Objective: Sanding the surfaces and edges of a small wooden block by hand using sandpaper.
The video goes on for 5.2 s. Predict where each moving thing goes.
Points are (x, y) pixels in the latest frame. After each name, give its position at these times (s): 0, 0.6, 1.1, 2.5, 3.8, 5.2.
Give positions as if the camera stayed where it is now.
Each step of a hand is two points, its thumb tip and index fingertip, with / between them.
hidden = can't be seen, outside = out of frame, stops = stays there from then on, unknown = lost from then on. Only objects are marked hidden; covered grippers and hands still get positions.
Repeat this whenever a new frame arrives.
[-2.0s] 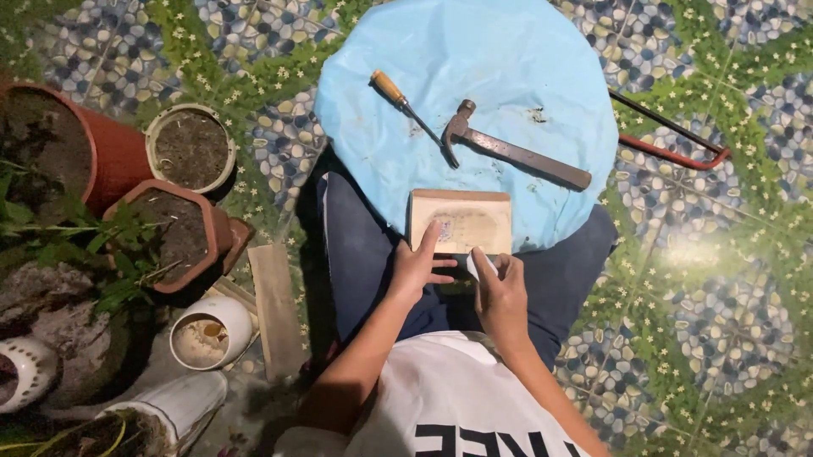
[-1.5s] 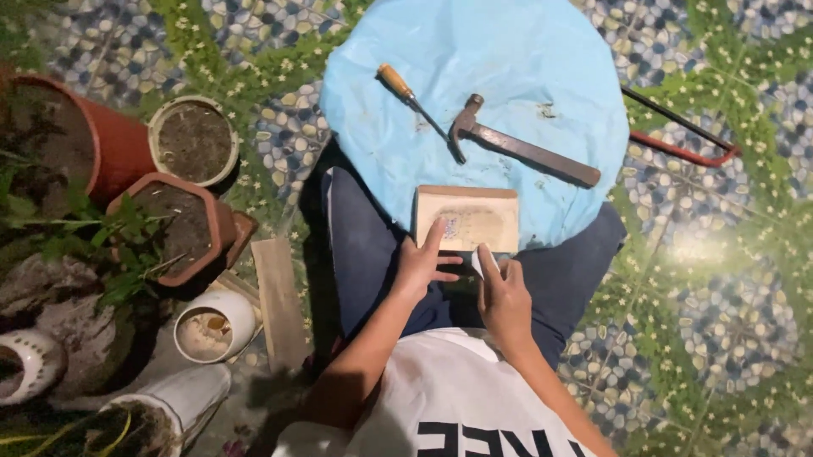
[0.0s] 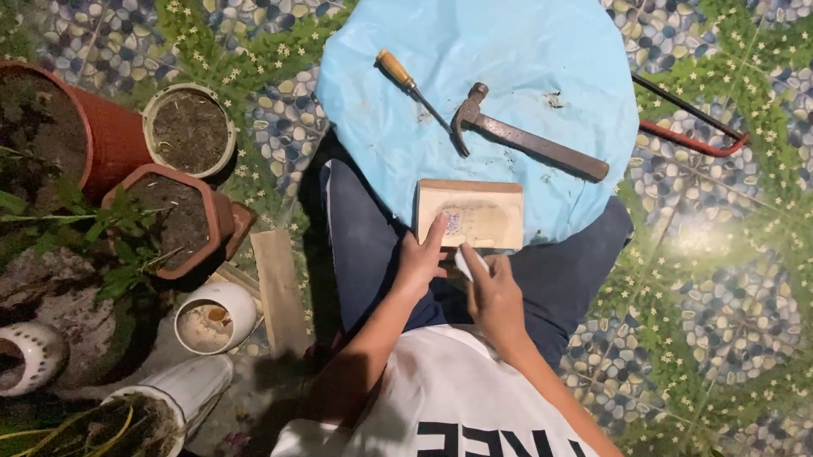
folded white sandpaper: (466, 263) (477, 261) (505, 230) (444, 269) (449, 267) (441, 275)
left hand: (446, 211)/(412, 232) (445, 214)/(417, 232) (445, 216)/(412, 236) (439, 211)/(407, 240) (441, 216)/(425, 249) (440, 212)/(429, 247)
right hand: (476, 275)/(462, 243) (487, 270)/(476, 241) (497, 237)/(511, 210) (437, 278)/(440, 249) (444, 285)/(436, 254) (454, 283)/(427, 254)

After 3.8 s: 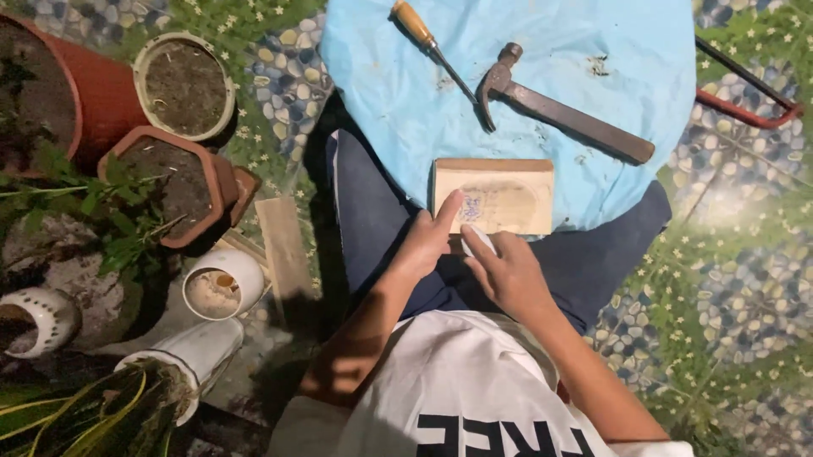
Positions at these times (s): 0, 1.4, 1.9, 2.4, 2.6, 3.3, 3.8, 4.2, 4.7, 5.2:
folded white sandpaper: (476, 242) (466, 251) (463, 249) (475, 252) (472, 251) (484, 255) (475, 255) (476, 257) (463, 257) (466, 257)
left hand: (472, 187)/(448, 217) (472, 185)/(455, 218) (469, 187)/(453, 220) (462, 192)/(443, 222) (463, 191)/(446, 222) (461, 194)/(440, 222) (458, 196)/(436, 226) (456, 197)/(434, 227) (461, 189)/(442, 223) (456, 191)/(431, 223)
right hand: (470, 261)/(463, 228) (479, 258)/(453, 228) (491, 267)/(452, 226) (501, 269)/(458, 228) (502, 267)/(459, 226) (512, 271)/(471, 232) (494, 275)/(467, 231) (498, 282)/(476, 230) (476, 284)/(471, 228) (474, 287)/(478, 231)

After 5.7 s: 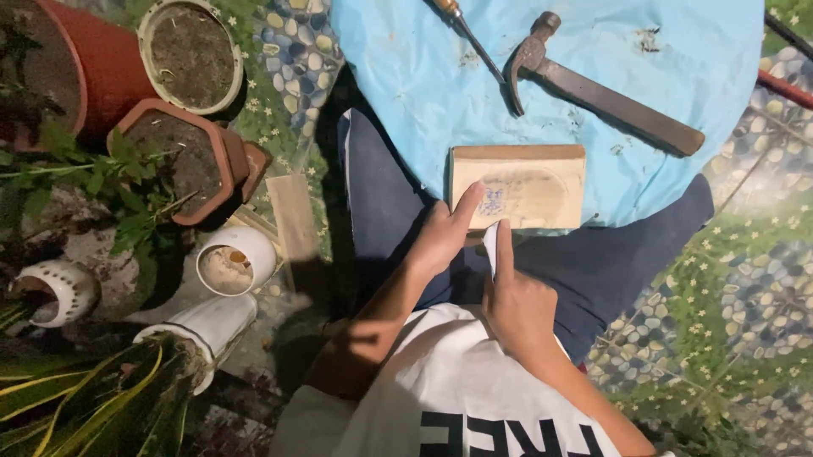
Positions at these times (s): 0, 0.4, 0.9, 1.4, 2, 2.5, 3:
folded white sandpaper: (490, 248) (488, 239) (488, 241) (489, 244) (486, 277) (627, 236) (632, 111)
left hand: (489, 174)/(452, 203) (498, 170)/(460, 200) (494, 177)/(473, 205) (502, 173)/(469, 207) (492, 173)/(456, 204) (447, 190)/(470, 192) (414, 204)/(436, 208)
right hand: (495, 277)/(509, 219) (489, 277)/(508, 219) (489, 278)/(502, 219) (499, 275)/(498, 214) (505, 303)/(483, 255) (624, 260)/(619, 213) (626, 148)/(674, 94)

